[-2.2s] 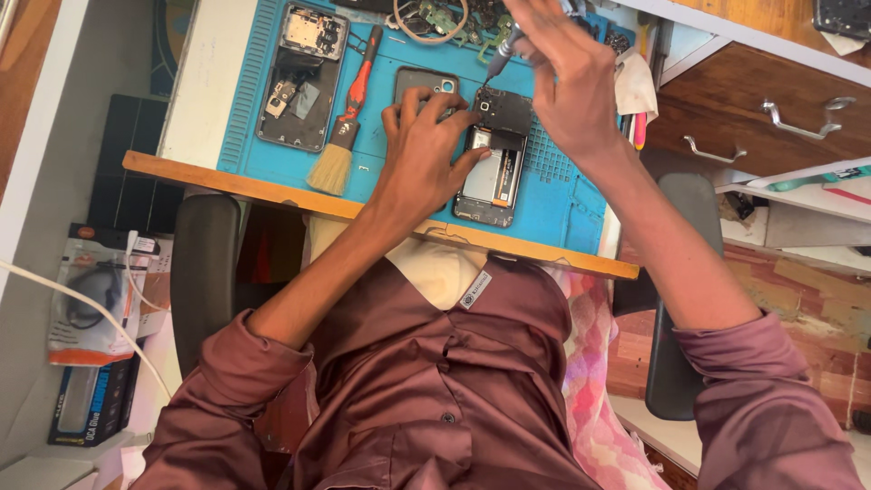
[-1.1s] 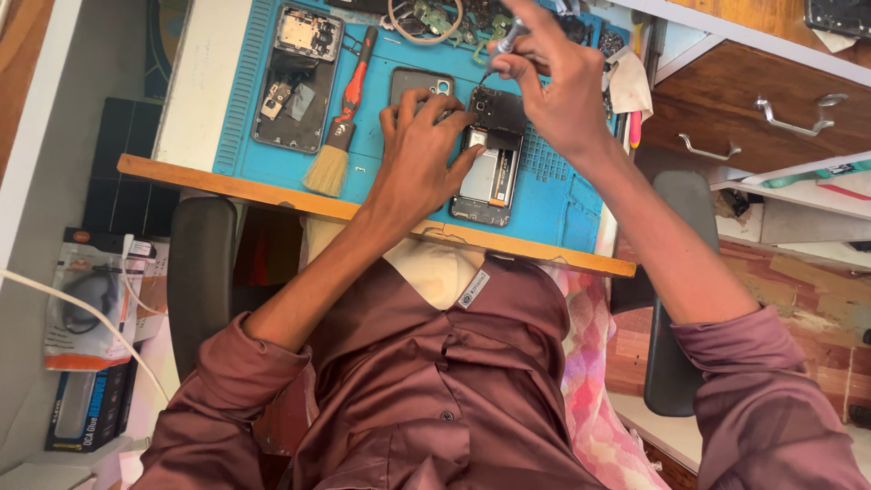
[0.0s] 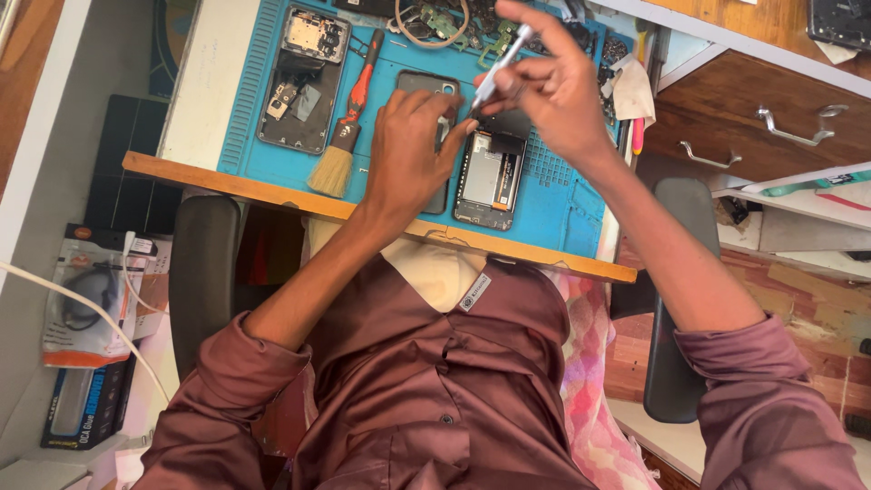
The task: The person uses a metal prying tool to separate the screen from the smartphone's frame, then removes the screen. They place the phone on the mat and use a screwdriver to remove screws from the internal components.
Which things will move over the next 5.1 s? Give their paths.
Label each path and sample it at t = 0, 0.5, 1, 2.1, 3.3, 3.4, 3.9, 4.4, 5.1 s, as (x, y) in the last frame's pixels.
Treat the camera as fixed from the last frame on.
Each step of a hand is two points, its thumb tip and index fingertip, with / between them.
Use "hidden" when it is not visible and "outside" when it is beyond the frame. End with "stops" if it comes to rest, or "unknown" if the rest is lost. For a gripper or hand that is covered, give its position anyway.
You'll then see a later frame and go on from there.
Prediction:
blue-grey precision screwdriver: (501, 68) (529, 52) (524, 54) (520, 57) (518, 58) (518, 58) (513, 61) stops
left hand: (471, 125)/(459, 102) (458, 138)/(424, 132) (455, 144)/(419, 140) (464, 153)/(469, 121) (461, 153)/(467, 123) (461, 153)/(467, 123) (460, 152)/(464, 126) (459, 153)/(465, 128) (461, 149)/(451, 139)
right hand: (502, 71)/(514, 11) (523, 57)/outside (516, 63)/(519, 3) (511, 69)/(510, 11) (511, 68)/(511, 9) (511, 68)/(511, 9) (488, 75)/(495, 25) (536, 66)/(502, 16) (548, 63)/(510, 13)

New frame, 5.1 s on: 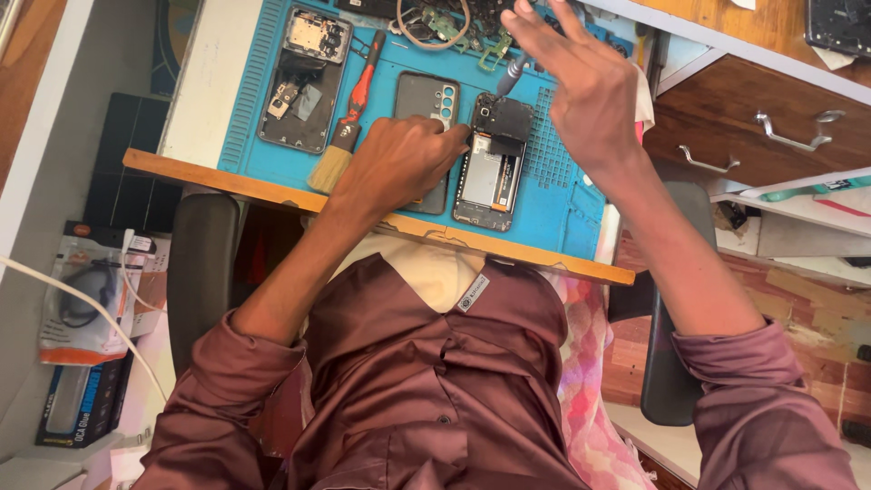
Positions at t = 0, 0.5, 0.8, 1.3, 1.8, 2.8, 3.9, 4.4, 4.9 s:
blue-grey precision screwdriver: (514, 65) (514, 64) (516, 67) (512, 69) (513, 69) (515, 71) (487, 90) (491, 91) (498, 84)
left hand: (461, 150)/(452, 140) (455, 140)/(449, 135) (437, 132)/(455, 111) (441, 133)/(455, 112) (441, 133)/(452, 121) (450, 131)/(416, 142) (444, 144)/(410, 147) (449, 145)/(416, 150) (450, 143)/(421, 143)
right hand: (548, 64)/(511, 14) (530, 70)/(507, 13) (526, 80)/(505, 18) (526, 71)/(500, 17) (541, 70)/(501, 12) (511, 82)/(524, 9) (468, 101)/(469, 52) (524, 101)/(474, 47) (509, 94)/(483, 38)

